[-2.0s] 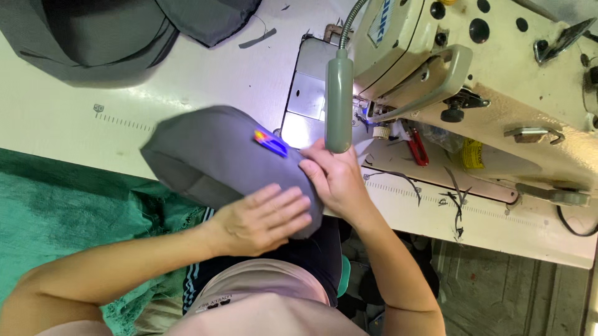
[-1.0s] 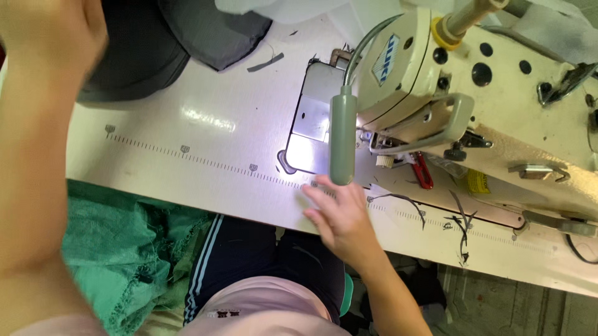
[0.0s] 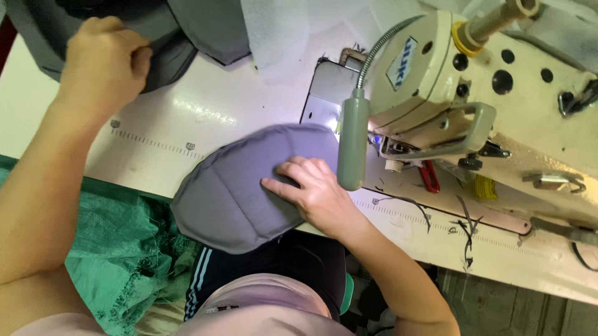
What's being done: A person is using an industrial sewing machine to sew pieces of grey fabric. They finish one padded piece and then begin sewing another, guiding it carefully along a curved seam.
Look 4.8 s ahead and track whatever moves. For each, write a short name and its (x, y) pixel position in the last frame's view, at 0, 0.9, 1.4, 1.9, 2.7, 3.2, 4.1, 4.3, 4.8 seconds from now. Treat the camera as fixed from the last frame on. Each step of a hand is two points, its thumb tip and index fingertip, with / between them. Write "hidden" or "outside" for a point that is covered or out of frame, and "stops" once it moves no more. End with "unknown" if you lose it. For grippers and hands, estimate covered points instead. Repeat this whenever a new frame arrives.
grey oval quilted pad: (254, 187) (255, 180) (262, 218) (262, 218) (262, 218) (262, 218) (262, 218) (262, 218) (257, 173)
flat grey fabric panel: (112, 47) (199, 105) (222, 190) (215, 191) (268, 178) (272, 175) (273, 186) (275, 186) (259, 201)
left hand: (146, 51)/(148, 43) (192, 148)/(193, 154) (151, 96)/(154, 101) (186, 105)/(195, 106) (271, 138)/(271, 133) (290, 204)/(291, 166) (259, 207)/(270, 139) (259, 192)/(262, 137) (305, 179)/(308, 141)
right hand: (285, 186)/(265, 178) (269, 197)/(289, 145) (306, 193)/(283, 165) (285, 216)/(277, 203) (318, 173)/(334, 184) (319, 165)/(328, 180) (343, 199)/(340, 189) (342, 198)/(339, 183) (312, 183)/(311, 180)

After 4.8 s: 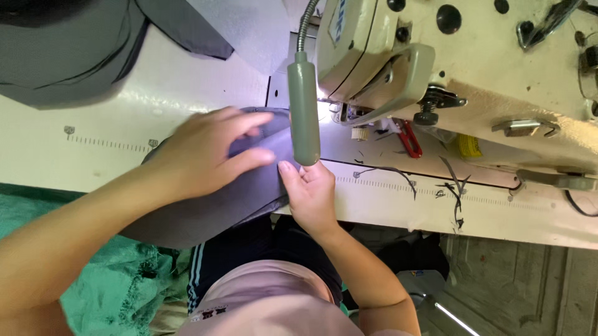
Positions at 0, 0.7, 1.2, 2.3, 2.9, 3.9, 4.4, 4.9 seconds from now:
grey oval quilted pad: (220, 163) (208, 145) (201, 124) (206, 119) (202, 70) (203, 71) (198, 65) (196, 66)
flat grey fabric panel: (229, 191) (227, 197) (220, 175) (219, 163) (209, 125) (216, 126) (216, 134) (219, 132)
left hand: (270, 162)/(271, 122) (289, 136)/(284, 138) (300, 142)/(296, 146) (303, 145)/(305, 139) (299, 114)/(287, 114) (292, 105)/(282, 110) (283, 107)/(285, 94) (275, 104)/(286, 85)
right hand: (284, 165)/(283, 163) (297, 181)/(303, 162) (295, 199)/(297, 188) (296, 192)/(306, 150) (298, 157)/(310, 130) (299, 149)/(312, 136) (313, 142)/(314, 127) (305, 149)/(305, 127)

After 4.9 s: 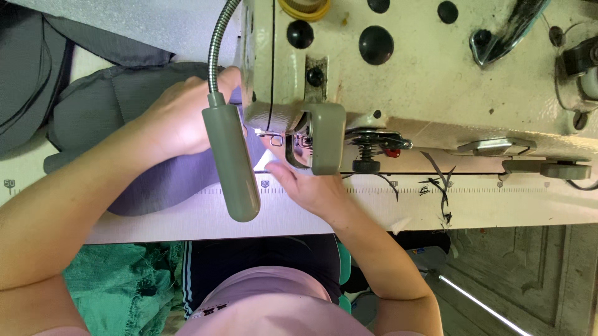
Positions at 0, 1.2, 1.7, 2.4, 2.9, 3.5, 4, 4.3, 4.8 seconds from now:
grey oval quilted pad: (121, 98) (115, 119) (114, 117) (116, 130) (121, 135) (117, 147) (171, 80) (189, 84) (183, 87)
flat grey fabric panel: (168, 163) (173, 157) (181, 167) (183, 176) (189, 173) (194, 174) (193, 165) (195, 163) (209, 179)
left hand: (228, 122)/(240, 96) (230, 130)/(233, 105) (228, 120)/(237, 84) (231, 134)/(250, 133) (229, 137)/(229, 125) (214, 136)/(209, 80) (217, 147)/(205, 77) (210, 152)/(219, 114) (227, 165)/(225, 132)
right hand: (270, 165)/(267, 141) (295, 157)/(295, 154) (283, 154)/(286, 146) (272, 167)/(268, 141) (270, 166)/(285, 156) (281, 153)/(285, 150) (275, 158)/(269, 143) (263, 167)/(262, 139) (273, 165)/(281, 135)

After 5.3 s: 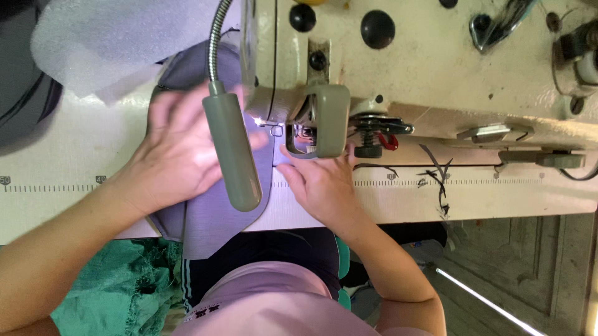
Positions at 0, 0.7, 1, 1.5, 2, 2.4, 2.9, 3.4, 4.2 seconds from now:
grey oval quilted pad: (182, 84) (181, 110) (179, 112) (182, 127) (173, 125) (173, 125) (173, 125) (168, 126) (173, 115)
flat grey fabric panel: (220, 163) (224, 157) (227, 154) (238, 145) (229, 147) stops
small blue label: hidden hidden hidden hidden (276, 169) (276, 176) (271, 151) (269, 144) (267, 138)
left hand: (232, 171)/(255, 137) (253, 172)/(265, 148) (255, 166)/(270, 142) (213, 211)/(237, 207) (270, 153)/(262, 177) (271, 170)/(273, 165) (269, 140)/(254, 143) (264, 136)/(247, 134) (256, 129)/(240, 115)
right hand: (280, 168)/(284, 148) (267, 184)/(270, 153) (278, 177)/(280, 152) (358, 126)/(359, 127) (303, 154)/(288, 152) (289, 150)/(277, 146) (282, 145)/(280, 139) (278, 124)/(284, 116) (270, 141)/(272, 127)

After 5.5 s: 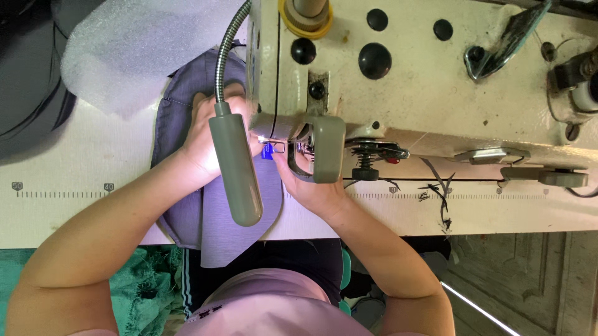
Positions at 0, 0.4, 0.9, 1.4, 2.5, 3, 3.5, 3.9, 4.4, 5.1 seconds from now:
grey oval quilted pad: (176, 131) (175, 132) (178, 127) (179, 121) (173, 130) (186, 121) (185, 120) (184, 119) (184, 117) (183, 108)
flat grey fabric panel: (235, 159) (236, 160) (235, 155) (236, 154) (239, 160) (235, 153) (238, 152) (237, 151) (235, 149) (225, 140)
left hand: (260, 136)/(243, 125) (261, 137)/(242, 126) (255, 136)/(244, 127) (255, 133)/(240, 122) (242, 176)/(239, 179) (237, 172)/(235, 169) (237, 182)/(229, 176) (240, 189)/(224, 180) (238, 190)/(226, 182) (252, 158)/(241, 153)
right hand: (274, 153)/(271, 144) (276, 156)/(271, 143) (278, 152)/(272, 138) (275, 149)/(274, 140) (281, 192)/(273, 182) (264, 210)/(270, 204) stops

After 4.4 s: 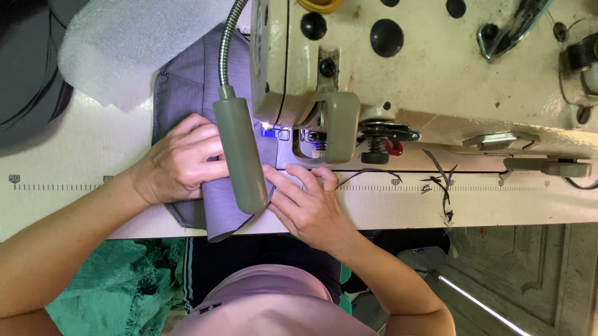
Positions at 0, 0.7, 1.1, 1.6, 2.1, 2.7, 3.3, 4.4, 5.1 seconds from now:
grey oval quilted pad: (185, 105) (184, 95) (185, 80) (182, 74) (188, 155) (154, 122) (154, 122) (154, 122) (140, 116)
flat grey fabric panel: (237, 138) (227, 128) (226, 113) (226, 107) (222, 134) (207, 122) (207, 122) (207, 122) (198, 123)
white foam sheet: (136, 45) (136, 45) (136, 45) (136, 45) (253, 77) (191, 174) (74, 129) (303, 252) (295, 242)
red thread snips: (392, 147) (392, 147) (392, 147) (392, 147) (392, 147) (376, 152) (361, 156) (360, 173) (360, 173)
left hand: (239, 181)/(228, 174) (254, 149)/(242, 144) (254, 136)/(247, 124) (251, 123)/(236, 115) (210, 75)/(232, 66) (162, 187)/(175, 176) (119, 168)/(98, 149) (281, 248)/(289, 241) (226, 183)/(221, 174)
right hand: (268, 201)/(269, 194) (266, 200)/(270, 194) (270, 190)/(278, 182) (271, 185)/(277, 170) (281, 177)/(285, 173) (343, 156)/(348, 165) (367, 170)/(360, 153) (318, 243)/(287, 249) (298, 191)/(293, 190)

